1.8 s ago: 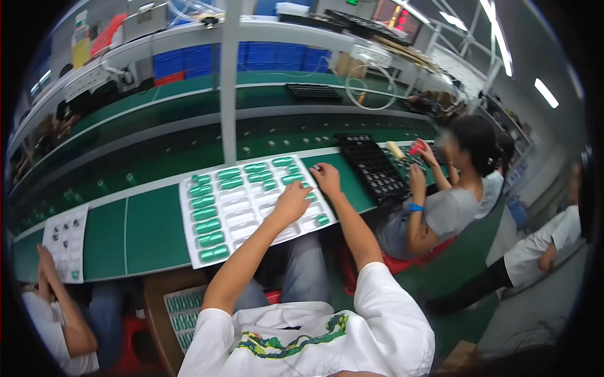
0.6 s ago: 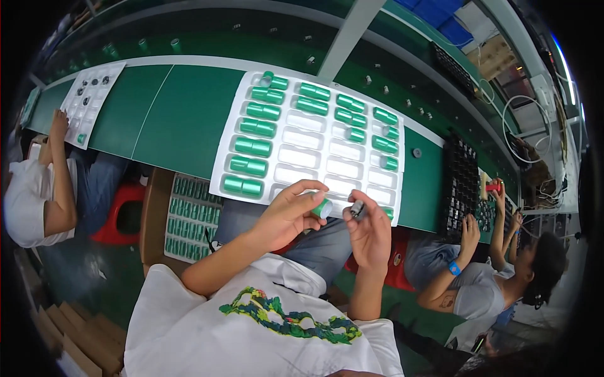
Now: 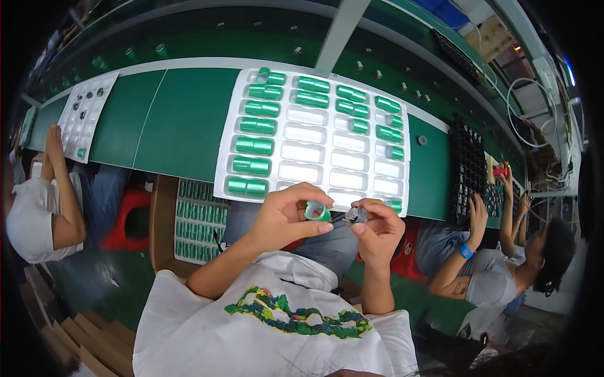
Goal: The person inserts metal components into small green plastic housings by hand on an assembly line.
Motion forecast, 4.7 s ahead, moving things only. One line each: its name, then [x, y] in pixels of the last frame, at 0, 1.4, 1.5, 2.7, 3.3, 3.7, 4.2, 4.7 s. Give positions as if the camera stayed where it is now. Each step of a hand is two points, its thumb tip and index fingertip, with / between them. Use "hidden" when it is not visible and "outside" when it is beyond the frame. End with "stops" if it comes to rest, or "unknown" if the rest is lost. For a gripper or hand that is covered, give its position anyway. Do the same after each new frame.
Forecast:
green plastic housing: [317, 212] [333, 200] [333, 200] hidden hidden [425, 88] stops
green plastic housing: [359, 125] [359, 125] [359, 125] [359, 125] [359, 125] [359, 127] [340, 161] [332, 199]
small gray metal component: [422, 140] [422, 140] [422, 140] hidden [426, 144] [433, 147] [430, 167] [368, 206]
left hand: [325, 227]/[326, 200] [327, 224]/[332, 190] [324, 217]/[328, 190] [332, 205]/[337, 199] [340, 124]/[345, 107] [357, 135]/[362, 125] [339, 173]/[345, 152] [326, 208]/[334, 182]
right hand: [349, 228]/[364, 206] [328, 222]/[334, 209] [325, 222]/[331, 209] [416, 91]/[427, 87] [417, 144]/[422, 138] [429, 144]/[430, 142] [428, 171]/[428, 159] [352, 217]/[366, 195]

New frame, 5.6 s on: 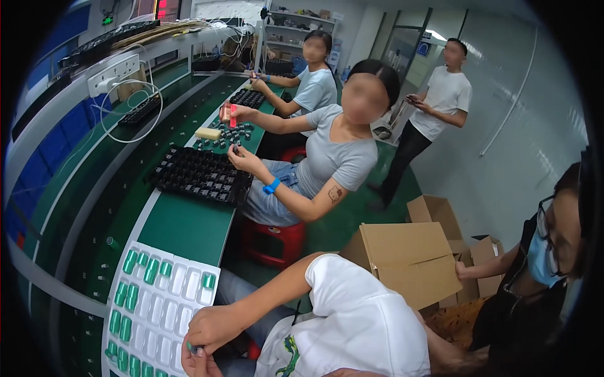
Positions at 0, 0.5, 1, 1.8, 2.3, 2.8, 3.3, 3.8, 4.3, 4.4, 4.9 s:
green plastic housing: [195, 350] [172, 357] [175, 348] [123, 224] hidden hidden hidden [92, 279] stops
green plastic housing: [209, 281] [209, 281] [209, 281] [209, 281] [201, 302] [192, 326] [184, 354] [187, 376] [185, 372] [188, 370] [187, 363]
small gray metal component: hidden hidden hidden hidden hidden [96, 205] [175, 246] [192, 347] [193, 361] [195, 361] hidden
left hand: [204, 351]/[194, 336] [181, 356]/[167, 345] [192, 348]/[177, 338] [214, 292]/[203, 281] [234, 276]/[228, 272] [231, 267]/[227, 269] [187, 343]/[177, 332] [194, 373]/[181, 360] [196, 368]/[188, 360] [197, 366]/[190, 357] [206, 352]/[197, 342]
right hand: [204, 351]/[204, 338] [190, 363]/[187, 351] [198, 351]/[184, 345] [123, 229]/[124, 217] [115, 225]/[107, 215] [96, 207]/[94, 201] [178, 240]/[164, 245] [201, 350]/[177, 336] [203, 360]/[184, 356] [206, 359]/[186, 355] [211, 358]/[193, 356]

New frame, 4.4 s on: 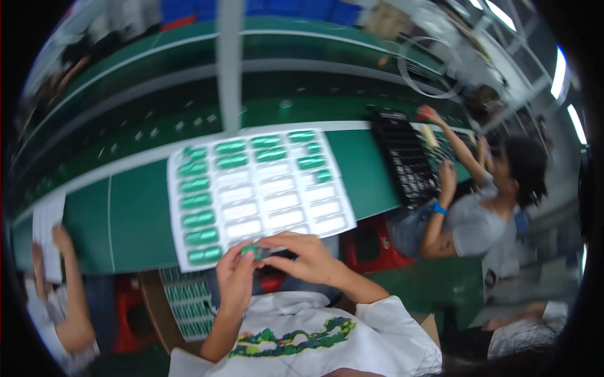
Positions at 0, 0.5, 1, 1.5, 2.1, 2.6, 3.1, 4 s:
green plastic housing: [250, 252] [258, 249] hidden hidden [302, 110] [282, 118] stops
green plastic housing: [263, 156] [263, 156] [263, 156] [263, 156] [263, 156] [254, 184] [245, 216] [228, 241]
small gray metal component: hidden hidden hidden hidden hidden hidden [341, 123] [280, 229]
left hand: [249, 252]/[252, 240] [269, 254]/[272, 241] [292, 226]/[272, 197] [287, 178]/[282, 166] [284, 181]/[292, 155] [269, 160]/[270, 154] [236, 210]/[247, 197] [224, 236]/[237, 221]
right hand: [271, 262]/[265, 242] [271, 265]/[267, 249] [297, 161]/[297, 146] [341, 104]/[344, 94] [305, 117]/[312, 106] [347, 104]/[355, 95] [347, 118]/[337, 117] [277, 241]/[276, 219]

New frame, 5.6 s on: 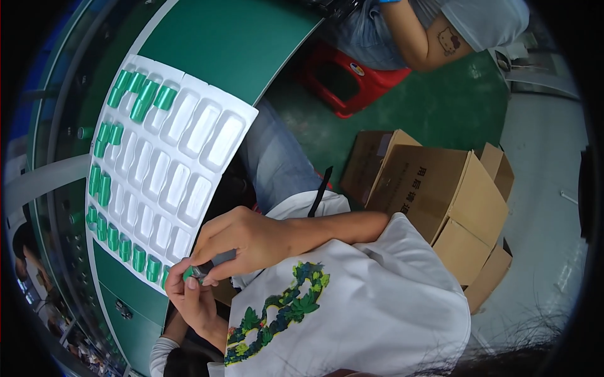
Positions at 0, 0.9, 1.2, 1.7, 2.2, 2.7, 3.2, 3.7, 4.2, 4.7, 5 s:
green plastic housing: [192, 275] [201, 253] [182, 259] [165, 272] [177, 268] [156, 283] [97, 144] [106, 11] [80, 108] [78, 131] [78, 131]
green plastic housing: [116, 135] [116, 135] [116, 135] [116, 135] [116, 135] [116, 135] [116, 135] [116, 135] [111, 139] [107, 144] [103, 210]
small gray metal component: [201, 271] [218, 257] [201, 263] [173, 272] [198, 257] hidden hidden hidden hidden hidden hidden
small gray metal component: hidden hidden hidden hidden hidden hidden hidden hidden hidden [111, 68] [97, 62]
left hand: [189, 278]/[187, 258] [232, 258]/[197, 228] [209, 260]/[180, 231] [160, 265]/[156, 233] [183, 259]/[180, 237] [151, 277]/[150, 245] [141, 239]/[143, 212] [211, 164]/[185, 133] [149, 124]/[131, 106] [121, 138]/[108, 134] [103, 210]/[105, 189]
right hand: [218, 280]/[200, 266] [231, 257]/[214, 252] [213, 264]/[208, 260] [193, 281]/[186, 269] [209, 263]/[195, 252] [179, 291]/[170, 274] [164, 263]/[163, 250] [120, 8]/outside [92, 103]/[85, 89] [108, 73]/[110, 66] [94, 52]/[86, 64]

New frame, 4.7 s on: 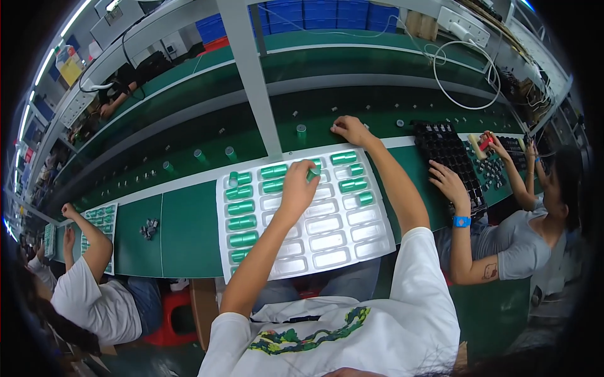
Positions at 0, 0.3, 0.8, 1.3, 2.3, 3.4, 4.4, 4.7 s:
green plastic housing: [312, 172] [293, 201] [295, 238] [294, 251] [301, 152] [246, 140] stops
green plastic housing: [278, 186] [278, 186] [278, 186] [278, 186] [278, 186] [281, 204] [285, 238] hidden
small gray metal component: [334, 128] [363, 138] [321, 228] hidden hidden hidden hidden hidden
small gray metal component: hidden hidden hidden hidden hidden [346, 165] [302, 238] hidden
left hand: [317, 179]/[313, 166] [282, 198]/[293, 191] [285, 239]/[293, 225] [286, 247]/[297, 242] [305, 232]/[291, 205] [269, 208]/[277, 194] [280, 248]/[278, 228] [276, 247]/[280, 235]
right hand: [332, 129]/[334, 125] [369, 132]/[357, 127] [322, 234]/[311, 216] [308, 259]/[298, 242] [308, 164]/[302, 141] [353, 156]/[332, 153] [303, 251]/[300, 232] [295, 262]/[294, 250]

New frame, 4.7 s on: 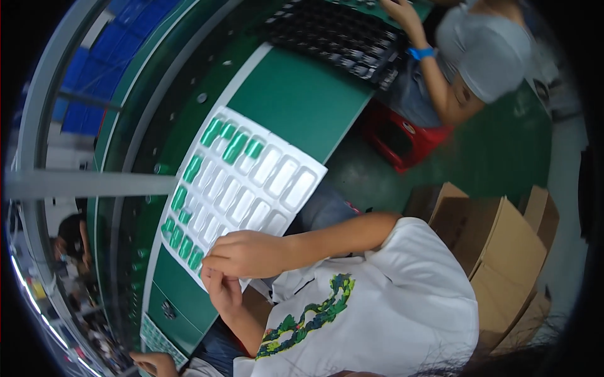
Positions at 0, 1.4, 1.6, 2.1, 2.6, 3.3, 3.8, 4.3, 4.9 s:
green plastic housing: [229, 155] [229, 155] [228, 156] [212, 237] [214, 245] [217, 247] [217, 233] [218, 231] [176, 151]
small gray metal component: [201, 97] [190, 117] [178, 108] [226, 184] [229, 233] [236, 240] [233, 231] [237, 229] hidden
left hand: [214, 267]/[215, 251] [239, 155]/[229, 146] [236, 159]/[225, 150] [200, 242]/[205, 222] [206, 254]/[200, 237] [225, 258]/[204, 244] [230, 238]/[218, 219] [232, 233]/[216, 216] [196, 222]/[188, 208]
right hand: [228, 272]/[217, 266] [195, 125]/[192, 119] [178, 111]/[178, 108] [210, 186]/[205, 188] [227, 252]/[214, 238] [233, 255]/[219, 237] [239, 236]/[211, 227] [241, 237]/[213, 226] [183, 153]/[172, 139]

